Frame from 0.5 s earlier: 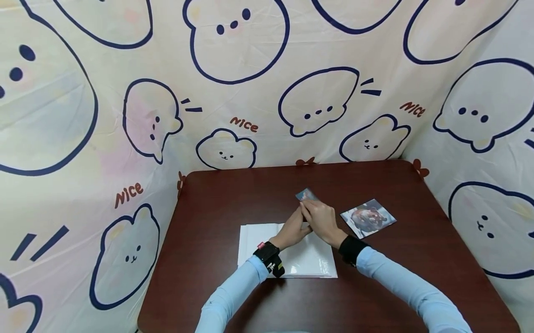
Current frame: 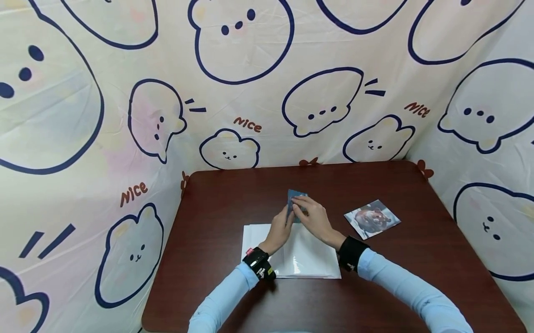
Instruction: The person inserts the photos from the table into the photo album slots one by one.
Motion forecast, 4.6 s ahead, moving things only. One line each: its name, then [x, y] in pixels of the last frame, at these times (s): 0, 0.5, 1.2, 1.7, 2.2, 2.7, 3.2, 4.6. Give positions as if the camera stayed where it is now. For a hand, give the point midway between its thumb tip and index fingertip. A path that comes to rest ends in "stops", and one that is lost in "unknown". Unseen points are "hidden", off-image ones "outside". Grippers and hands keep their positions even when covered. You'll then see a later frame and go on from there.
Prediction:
blue animal photo: [297, 204] [282, 216] [293, 197] [293, 197] [294, 199] [301, 203] [301, 208] [300, 229]
left hand: [302, 206] [284, 210] [301, 229] [312, 240] [312, 241] [311, 241] [313, 241] [316, 267]
right hand: [301, 203] [302, 210] [315, 197] [314, 199] [314, 203] [321, 209] [321, 212] [313, 210]

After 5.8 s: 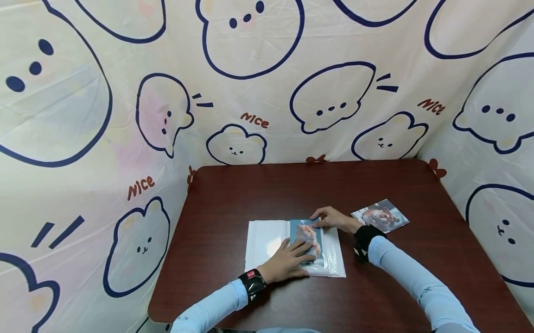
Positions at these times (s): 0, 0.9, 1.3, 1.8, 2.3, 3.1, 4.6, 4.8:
gray animal photo: [380, 217] [380, 217] [380, 217] [380, 217] [378, 219] [374, 214] [302, 219] [301, 214]
left hand: [320, 266] [275, 209] [266, 222] [270, 219] [296, 233] [305, 242] [301, 227] [301, 222]
right hand: [321, 223] [286, 230] [280, 245] [329, 215] [402, 211] [400, 202] [322, 209] [319, 217]

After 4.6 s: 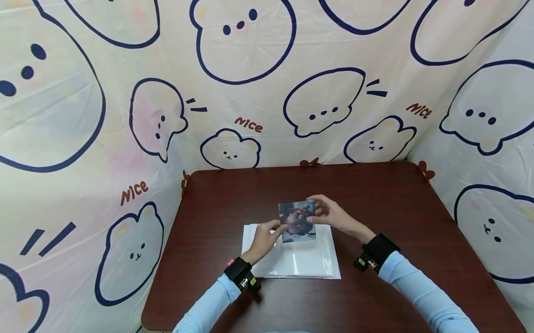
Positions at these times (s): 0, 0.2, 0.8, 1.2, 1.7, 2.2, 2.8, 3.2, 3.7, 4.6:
gray animal photo: [297, 221] [296, 216] [305, 198] [298, 200] [299, 198] [299, 200] [302, 207] [301, 213] [299, 218] [301, 240]
left hand: [296, 229] [295, 224] [300, 231] [312, 242] [311, 243] [311, 243] [311, 242] [313, 246] [310, 266] [310, 266]
right hand: [316, 211] [313, 219] [324, 209] [317, 208] [318, 209] [317, 210] [318, 209] [318, 202] [314, 200] [313, 220]

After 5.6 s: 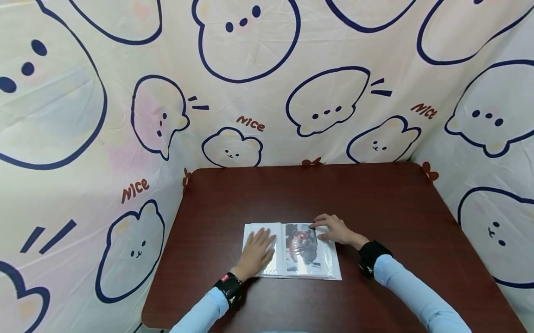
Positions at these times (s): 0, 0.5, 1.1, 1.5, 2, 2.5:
white photo album: [291, 251] [291, 251] [291, 250] [298, 248] [310, 249] [309, 245]
left hand: [284, 243] [255, 234] [258, 234] [278, 221] [314, 229] [321, 240]

